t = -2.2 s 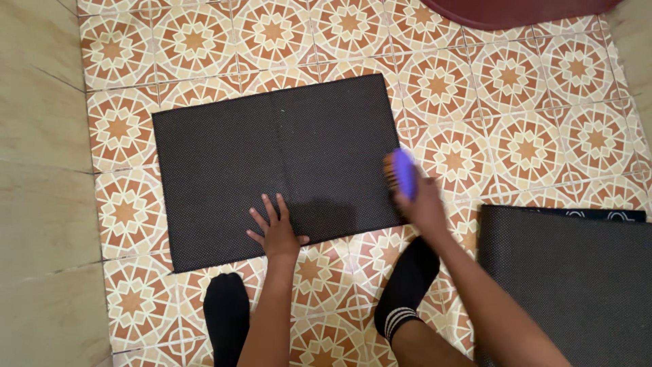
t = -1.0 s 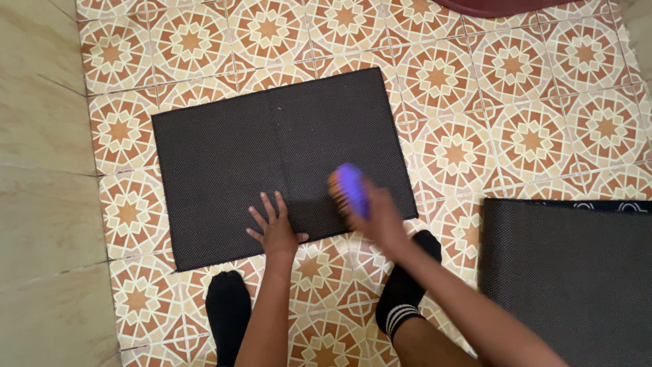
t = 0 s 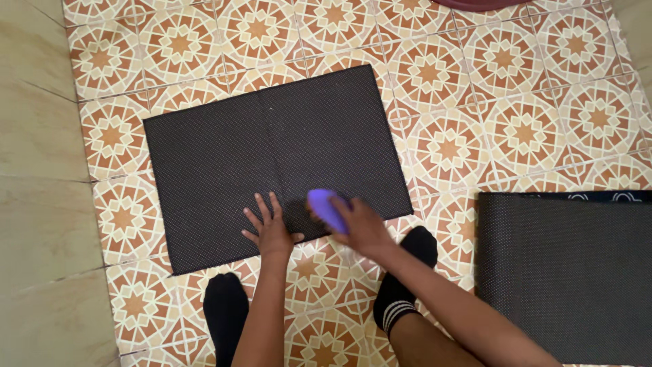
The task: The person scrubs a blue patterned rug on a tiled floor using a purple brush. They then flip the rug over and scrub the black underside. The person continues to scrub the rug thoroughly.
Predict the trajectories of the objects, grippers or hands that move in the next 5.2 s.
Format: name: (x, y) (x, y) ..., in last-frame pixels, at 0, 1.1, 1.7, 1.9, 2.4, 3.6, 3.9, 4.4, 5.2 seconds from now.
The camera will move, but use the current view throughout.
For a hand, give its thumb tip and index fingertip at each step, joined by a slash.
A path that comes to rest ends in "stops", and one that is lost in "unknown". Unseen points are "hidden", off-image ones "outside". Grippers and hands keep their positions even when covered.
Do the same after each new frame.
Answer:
purple scrub brush with orange bristles: (327, 211) (420, 164) (337, 189) (422, 150) (320, 216) (434, 154) (319, 212) (438, 164) (426, 165)
right hand: (334, 237)/(333, 194) (407, 181)/(431, 154) (346, 213)/(345, 178) (407, 165)/(431, 140) (326, 239)/(330, 199) (422, 169)/(451, 152) (326, 233)/(332, 196) (427, 179)/(456, 158) (413, 184)/(439, 158)

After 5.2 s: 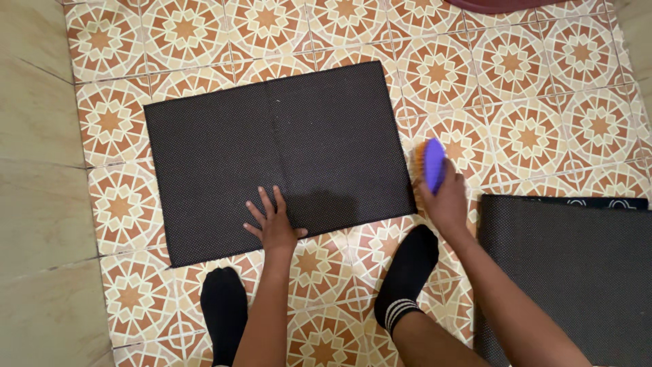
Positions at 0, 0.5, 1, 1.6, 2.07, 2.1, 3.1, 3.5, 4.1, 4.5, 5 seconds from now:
purple scrub brush with orange bristles: (431, 165) (360, 191) (361, 186) (448, 163) (340, 195) (348, 189) (419, 172) (336, 194) (442, 162) (318, 203) (410, 164)
left hand: (306, 233)/(274, 186) (306, 233)/(275, 187) (318, 232)/(309, 184) (316, 231)/(309, 183) (318, 231)/(286, 181) (318, 231)/(286, 181) (320, 231)/(288, 182) (310, 233)/(288, 185) (285, 224)/(285, 183) (295, 237)/(285, 184) (285, 226)/(285, 184)
right hand: (417, 184)/(444, 159) (364, 216)/(371, 176) (362, 208)/(377, 172) (434, 179)/(464, 160) (349, 215)/(357, 177) (355, 211)/(363, 174) (412, 187)/(436, 164) (336, 213)/(351, 178) (430, 179)/(456, 160) (326, 227)/(330, 186) (401, 176)/(426, 154)

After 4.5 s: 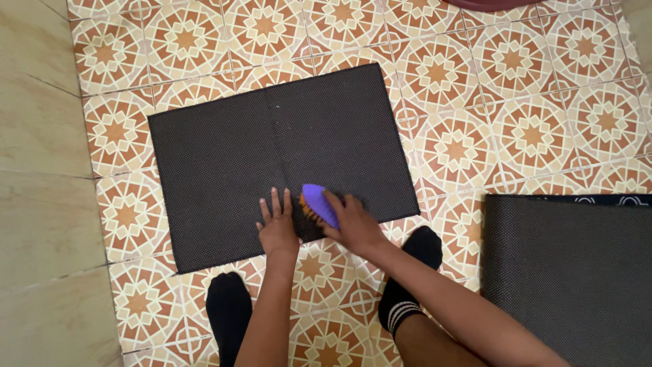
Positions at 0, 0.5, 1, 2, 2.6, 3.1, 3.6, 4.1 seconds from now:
purple scrub brush with orange bristles: (319, 207) (411, 166) (375, 186) (432, 170) (380, 185) (329, 203) (439, 165) (344, 193)
left hand: (298, 241)/(286, 188) (288, 230)/(287, 187) (297, 238)/(286, 188) (290, 234)/(287, 187) (296, 238)/(286, 187) (300, 240)/(287, 187) (296, 237)/(287, 187) (300, 241)/(287, 187)
right hand: (328, 230)/(331, 189) (402, 178)/(428, 155) (376, 208)/(388, 173) (421, 184)/(451, 161) (379, 206)/(394, 170) (330, 222)/(343, 184) (427, 180)/(455, 159) (348, 213)/(356, 179)

